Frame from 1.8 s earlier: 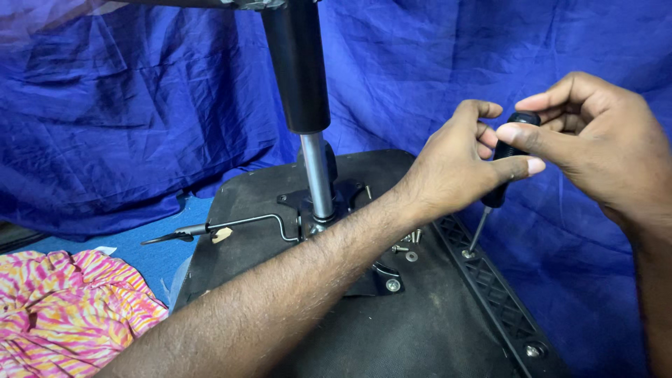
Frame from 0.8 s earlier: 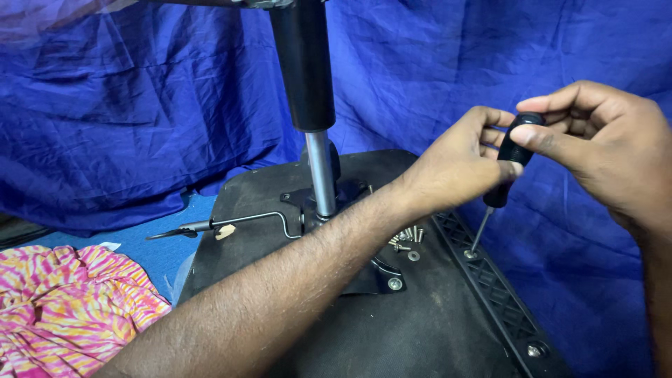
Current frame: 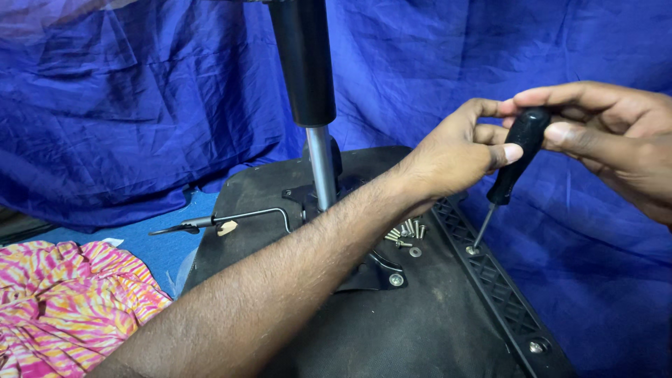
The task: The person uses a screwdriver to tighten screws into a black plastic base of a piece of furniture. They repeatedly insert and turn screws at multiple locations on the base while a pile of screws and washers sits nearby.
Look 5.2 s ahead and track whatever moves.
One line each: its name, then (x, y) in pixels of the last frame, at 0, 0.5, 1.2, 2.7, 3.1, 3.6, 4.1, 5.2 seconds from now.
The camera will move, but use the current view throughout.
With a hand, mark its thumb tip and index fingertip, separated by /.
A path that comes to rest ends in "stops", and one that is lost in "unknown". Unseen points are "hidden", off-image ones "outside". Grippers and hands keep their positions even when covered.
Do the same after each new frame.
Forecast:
black-handled screwdriver: (507, 176) (509, 178) (511, 177) (504, 174) (501, 179) (492, 173) (495, 176) (499, 176)
left hand: (514, 149)/(506, 114) (548, 176)/(509, 102) (514, 152)/(516, 116) (509, 153)/(505, 119) (533, 168)/(500, 118) (496, 147)/(499, 135) (517, 159)/(481, 119) (508, 161)/(499, 142)
right hand: (554, 122)/(523, 99) (524, 131)/(546, 106) (557, 131)/(530, 103) (540, 129)/(523, 102) (508, 128)/(535, 111) (533, 123)/(502, 96) (503, 128)/(502, 102) (514, 126)/(511, 101)

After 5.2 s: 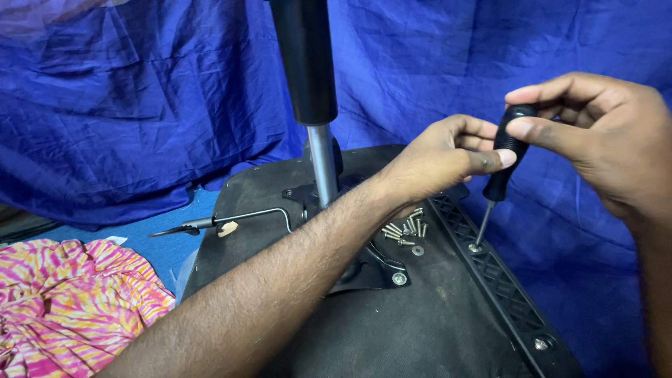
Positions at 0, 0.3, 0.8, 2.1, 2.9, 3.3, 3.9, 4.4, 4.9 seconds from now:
black-handled screwdriver: (502, 174) (492, 178) (492, 176) (493, 175) (491, 181) (489, 179) (493, 177) (489, 171) (476, 164)
silver screw with washer: (476, 248) (475, 251) (475, 249) (478, 251) (475, 254) (475, 253) (472, 250) (471, 242) (468, 231)
left hand: (511, 159)/(502, 140) (527, 161)/(489, 130) (501, 150)/(506, 136) (503, 146)/(505, 136) (513, 167)/(491, 141) (504, 158)/(495, 143) (516, 163)/(491, 137) (494, 153)/(491, 139) (500, 151)/(466, 137)
right hand: (517, 124)/(514, 98) (494, 125)/(507, 106) (530, 99)/(501, 87) (531, 117)/(501, 99) (494, 131)/(502, 110) (506, 120)/(497, 103) (504, 132)/(505, 106) (505, 122)/(495, 103) (490, 115)/(474, 95)

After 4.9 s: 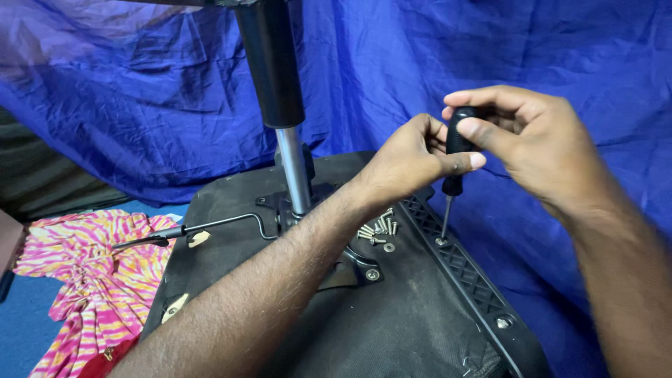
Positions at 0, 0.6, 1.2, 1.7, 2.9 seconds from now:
black-handled screwdriver: (455, 173) (447, 172) (447, 176) (434, 174) (435, 170)
left hand: (479, 161)/(450, 144) (461, 148)/(440, 129) (469, 155)/(439, 129) (441, 150)/(439, 138) (448, 150)/(434, 143)
right hand: (465, 124)/(451, 102) (451, 121)/(449, 99) (454, 127)/(445, 105) (443, 126)/(431, 107) (440, 116)/(424, 101)

